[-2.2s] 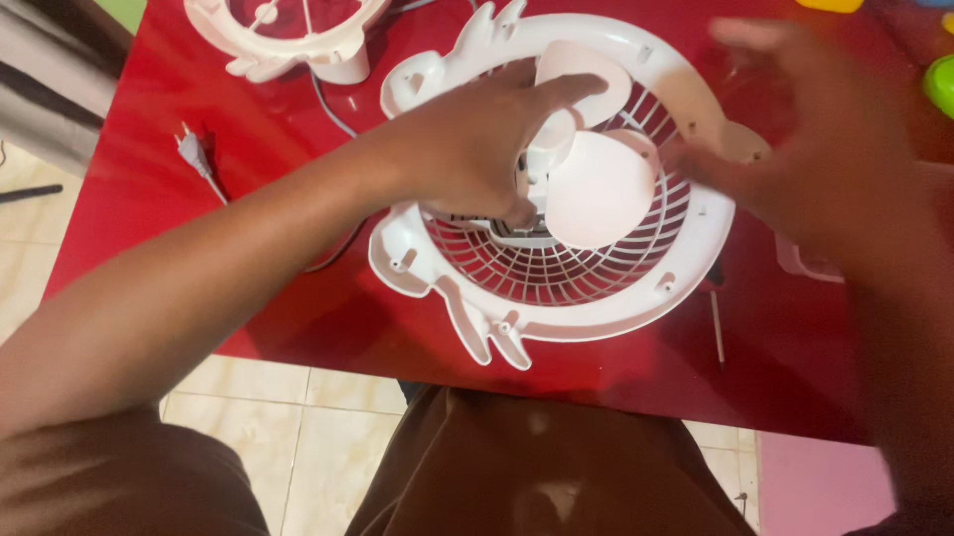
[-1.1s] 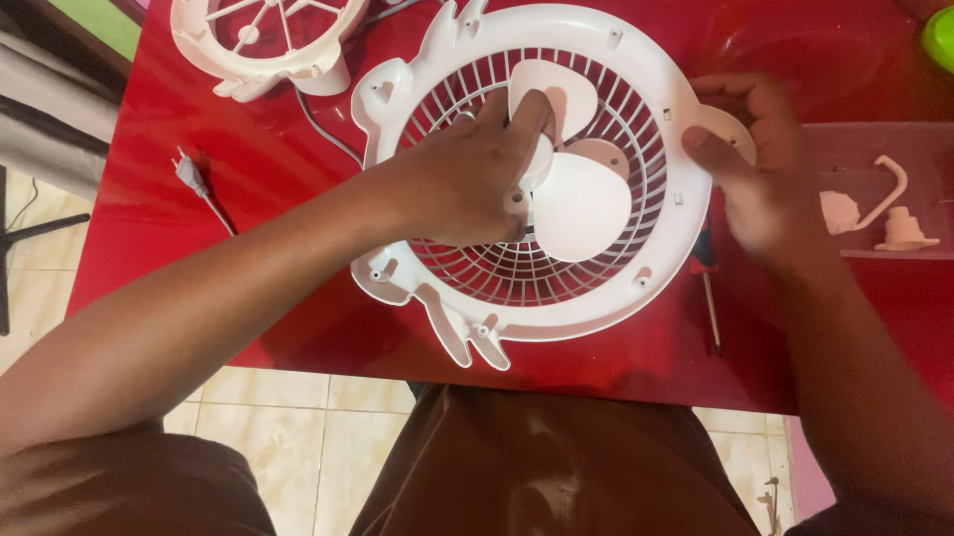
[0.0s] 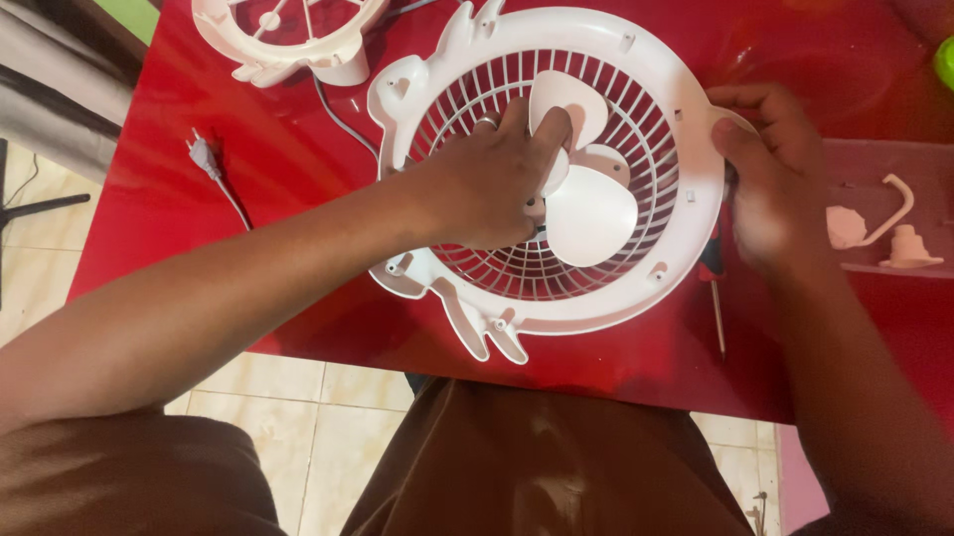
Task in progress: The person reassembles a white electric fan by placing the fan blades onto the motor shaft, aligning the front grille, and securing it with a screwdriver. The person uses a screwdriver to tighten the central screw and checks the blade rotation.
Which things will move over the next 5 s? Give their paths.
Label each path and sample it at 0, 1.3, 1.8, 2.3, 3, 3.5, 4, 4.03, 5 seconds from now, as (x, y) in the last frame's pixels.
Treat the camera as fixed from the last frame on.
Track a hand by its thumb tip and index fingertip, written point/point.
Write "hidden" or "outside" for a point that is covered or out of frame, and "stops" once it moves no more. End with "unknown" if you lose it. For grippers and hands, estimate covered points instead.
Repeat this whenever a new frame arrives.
white fan housing with grille: (552, 171) (547, 162) (549, 161) (558, 162) (554, 162) (547, 184) (553, 191) (548, 191) (555, 181)
white fan blades with motor: (550, 170) (545, 152) (551, 149) (561, 159) (555, 160) (550, 167) stops
left hand: (531, 212)/(563, 126) (533, 220)/(551, 126) (540, 202)/(552, 119) (553, 205)/(564, 117) (557, 212)/(562, 118) (507, 113)/(490, 42) (453, 120)/(462, 60) (448, 123)/(451, 64) (433, 126)/(434, 49)
right hand: (725, 128)/(714, 103) (736, 105)/(727, 89) (696, 150)/(731, 66) (710, 135)/(739, 55) (697, 118)/(722, 49) (633, 63)/(663, 9) (622, 170)/(647, 145) (600, 181)/(627, 129) (559, 227)/(513, 89)

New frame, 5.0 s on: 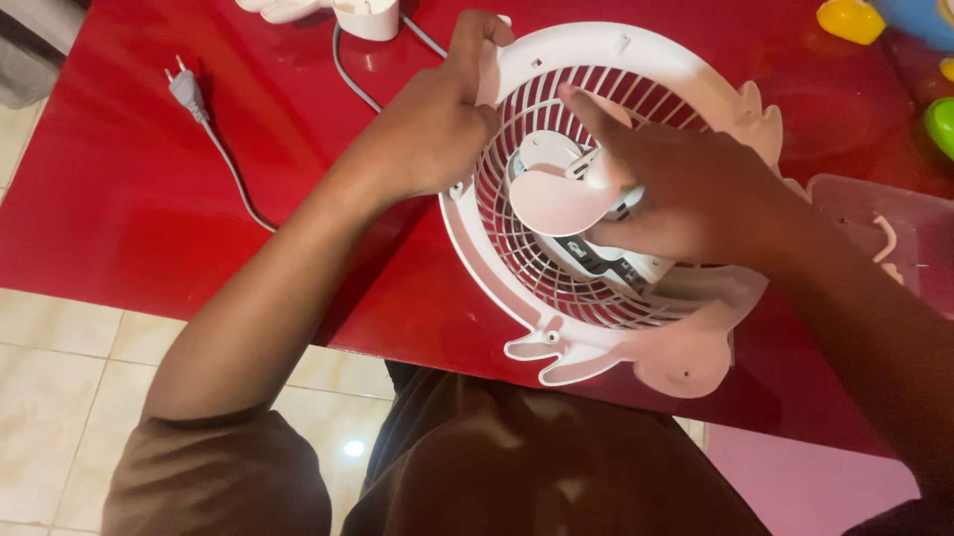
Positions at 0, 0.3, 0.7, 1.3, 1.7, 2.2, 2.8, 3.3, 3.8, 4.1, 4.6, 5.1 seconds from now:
white fan blades with motor: (608, 182) (603, 178) (634, 161) (723, 91) (699, 103) (629, 150) (593, 178) (587, 182) (596, 196) (597, 196) (623, 174) (686, 116)
left hand: (484, 112)/(498, 25) (479, 111)/(494, 30) (490, 113)/(499, 39) stops
right hand: (601, 239)/(577, 87) (597, 236)/(578, 154) (636, 206)/(617, 140) (747, 81)/(688, 55) (703, 119)/(690, 32) (627, 214)/(619, 119) (597, 239)/(583, 148) (592, 237)/(583, 157) (598, 256)/(578, 160) (607, 247)/(580, 165) (640, 221)/(609, 152) (707, 83)/(680, 94)

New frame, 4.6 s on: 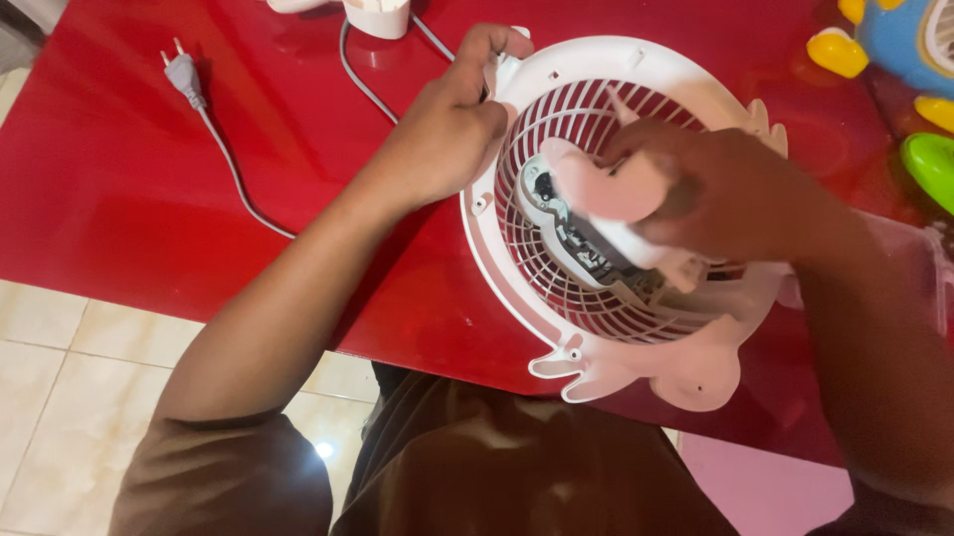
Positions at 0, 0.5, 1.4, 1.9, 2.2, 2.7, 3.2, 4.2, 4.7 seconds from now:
white fan blades with motor: (634, 186) (693, 135) (611, 201) (611, 203) (612, 200) (620, 197) (622, 203) (632, 210) (635, 210)
right hand: (647, 233)/(620, 165) (717, 106)/(688, 114) (622, 258)/(601, 166) (609, 258)/(594, 161) (596, 274)/(593, 172) (617, 273)/(623, 137) (598, 279)/(616, 113) (603, 286)/(625, 120) (616, 284)/(628, 123)

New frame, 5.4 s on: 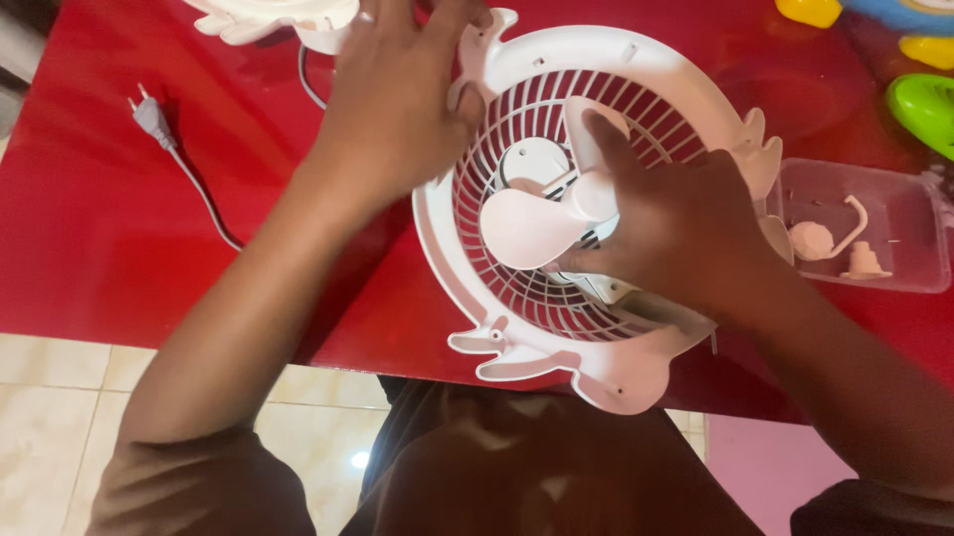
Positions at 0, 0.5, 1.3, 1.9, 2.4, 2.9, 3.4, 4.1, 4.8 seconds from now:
white fan housing with grille: (584, 199) (595, 206) (593, 206) (590, 204) (592, 205) (593, 207) (591, 205) (583, 202) (577, 225)
white fan blades with motor: (592, 199) (599, 204) (598, 204) (595, 204) (602, 204) (600, 206) (599, 205) (590, 200) (578, 218)
left hand: (472, 92)/(488, 19) (591, 210)/(537, 220) (548, 237)/(579, 172) (599, 162)/(537, 168) (570, 153)/(512, 178) (577, 165)/(518, 185) (555, 228)/(513, 201) (541, 242)/(537, 187) (521, 246)/(605, 107)
right hand: (563, 281)/(600, 114) (676, 367)/(683, 300) (649, 401)/(649, 299) (647, 396)/(640, 297) (638, 403)/(623, 317) (633, 406)/(628, 311) (631, 406)/(625, 311) (638, 401)/(641, 299) (697, 351)/(698, 267)

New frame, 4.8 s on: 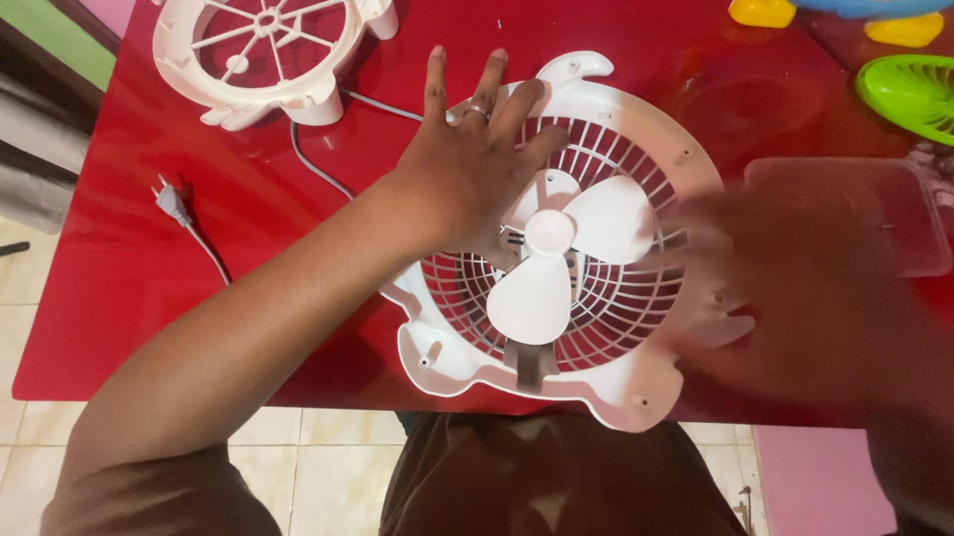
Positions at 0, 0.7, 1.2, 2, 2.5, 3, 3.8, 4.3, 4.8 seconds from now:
left hand: (496, 267)/(551, 129) (492, 269)/(560, 127) (490, 259)/(552, 124) (499, 253)/(559, 124) (502, 248)/(545, 107) (422, 185)/(419, 92) (336, 243)/(341, 226) (333, 231)/(345, 220) (366, 200)/(367, 189)
right hand: (664, 345)/(652, 265) (629, 341)/(604, 312) (617, 289)/(596, 271) (569, 304)/(545, 202) (573, 305)/(546, 193) (686, 132)/(707, 60) (721, 212)/(735, 185) (699, 214)/(711, 193) (833, 182)/(854, 173)

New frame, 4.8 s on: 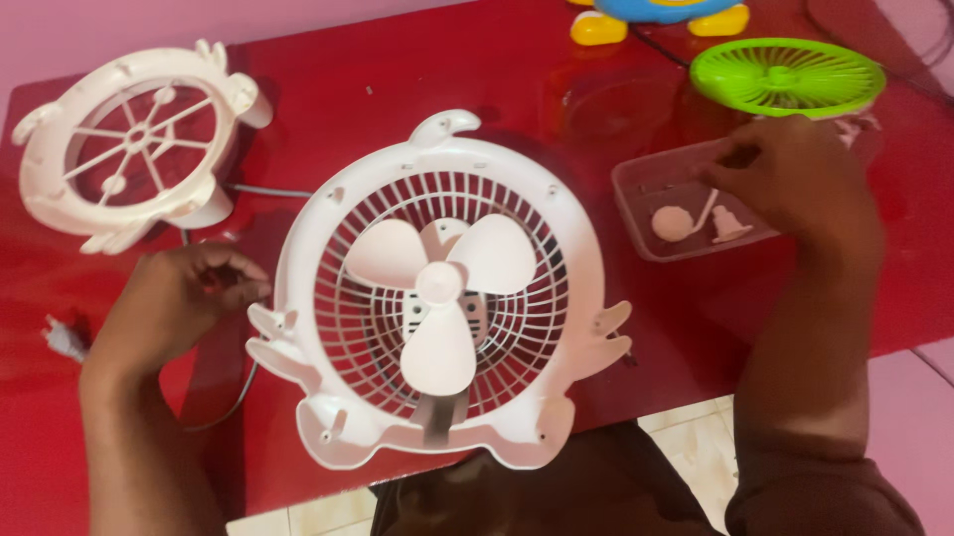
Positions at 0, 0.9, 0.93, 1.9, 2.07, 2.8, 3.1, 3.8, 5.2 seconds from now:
white fan housing with grille: (441, 290) (441, 290) (441, 290) (441, 290) (441, 290) (441, 290) (432, 296) (419, 291) (417, 318)
white fan blades with motor: (438, 284) (438, 284) (438, 284) (438, 284) (438, 284) (438, 284) (426, 286) (413, 287) (419, 306)
small metal screw: hidden hidden hidden hidden hidden hidden hidden (477, 173) (485, 259)
round pale pink knob: (672, 223) (715, 196) (715, 195) hidden hidden hidden hidden hidden hidden
curved pale pink plastic lever: (707, 207) (685, 227) (685, 228) hidden hidden (658, 243) (658, 243) hidden hidden
left hand: (258, 293)/(259, 281) (253, 288)/(263, 277) (253, 288)/(264, 277) (268, 290)/(282, 279) (266, 287)/(290, 278) (264, 273)/(249, 251) (301, 311)/(285, 237) (443, 481)/(436, 397) (480, 293)/(474, 261)
right hand: (691, 178)/(708, 166) (710, 218)/(709, 178) (703, 215)/(705, 183) (680, 219)/(687, 210) (688, 215)/(698, 208) (637, 176)/(635, 160) (578, 172)/(570, 152) (481, 192)/(481, 169) (515, 255)/(560, 214)

